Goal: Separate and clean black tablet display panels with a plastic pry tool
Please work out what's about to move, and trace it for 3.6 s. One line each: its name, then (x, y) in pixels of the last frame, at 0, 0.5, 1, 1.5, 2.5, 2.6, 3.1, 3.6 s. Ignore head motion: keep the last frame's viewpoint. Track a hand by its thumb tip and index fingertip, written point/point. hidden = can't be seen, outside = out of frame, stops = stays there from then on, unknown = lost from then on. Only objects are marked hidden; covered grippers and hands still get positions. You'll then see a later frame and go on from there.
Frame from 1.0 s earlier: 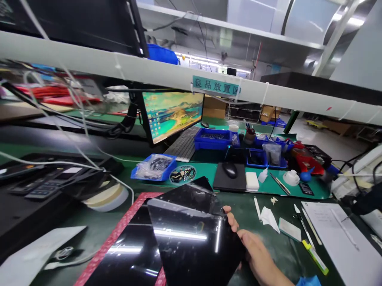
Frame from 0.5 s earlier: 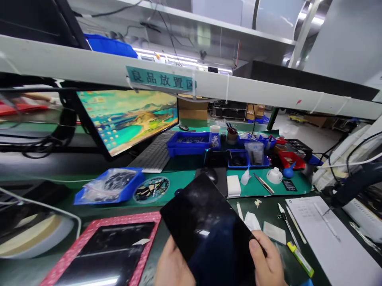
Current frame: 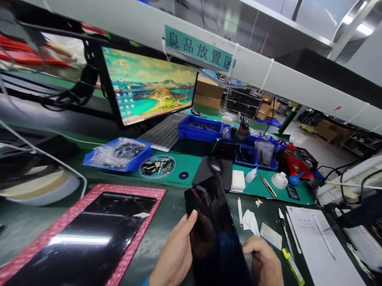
black glossy tablet: (216, 238) (221, 247) (223, 245) (223, 244) (221, 242) (221, 242) (222, 244) (223, 245)
left hand: (199, 209)/(198, 207) (214, 220)/(213, 214) (216, 224)/(214, 214) (215, 223)/(211, 216) (212, 224)/(207, 210) (212, 225)/(207, 210) (206, 220)/(204, 213) (209, 221)/(208, 220)
right hand: (268, 261)/(241, 258) (249, 244)/(240, 250) (252, 243)/(246, 252) (252, 242)/(245, 252) (252, 242)/(247, 254) (253, 242)/(247, 253) (262, 246)/(250, 232) (262, 245)/(249, 232)

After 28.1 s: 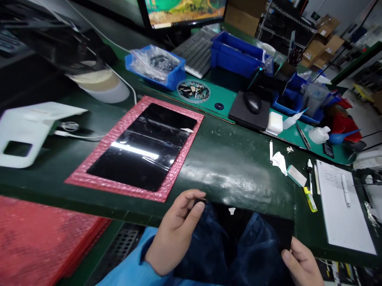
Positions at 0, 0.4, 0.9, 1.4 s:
left hand: (202, 201)/(203, 194) (206, 201)/(204, 199) (199, 206)/(201, 209) (197, 207)/(200, 212)

